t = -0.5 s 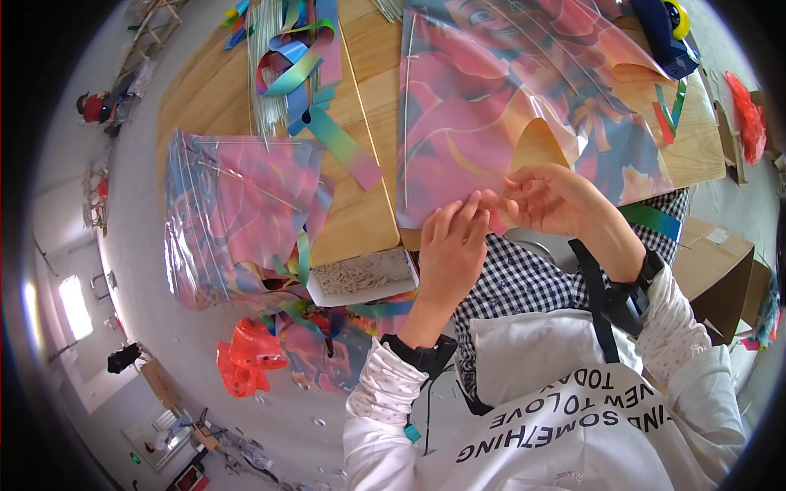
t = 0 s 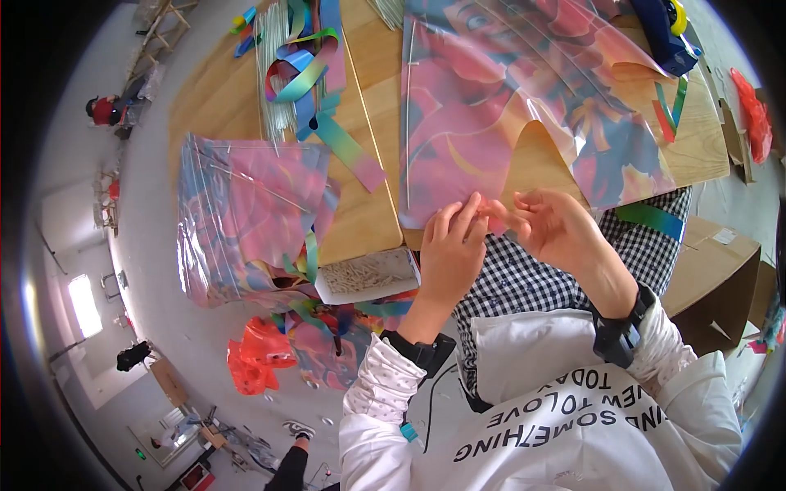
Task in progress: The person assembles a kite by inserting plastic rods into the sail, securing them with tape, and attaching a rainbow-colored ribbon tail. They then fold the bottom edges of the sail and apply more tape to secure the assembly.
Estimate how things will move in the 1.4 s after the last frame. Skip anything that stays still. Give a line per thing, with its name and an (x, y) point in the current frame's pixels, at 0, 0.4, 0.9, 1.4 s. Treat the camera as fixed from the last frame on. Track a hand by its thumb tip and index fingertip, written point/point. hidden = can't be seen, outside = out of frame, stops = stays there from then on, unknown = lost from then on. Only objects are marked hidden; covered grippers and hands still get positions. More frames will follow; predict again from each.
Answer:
pink printed kite sail: (516, 98) (521, 93) (517, 78) (517, 78)
left hand: (477, 236)/(482, 215) (479, 240)/(483, 200) (487, 241)/(487, 203) (490, 246)/(502, 199)
right hand: (530, 192)/(525, 199) (607, 225)/(604, 227) (608, 237)/(606, 229) (610, 238)/(611, 228)

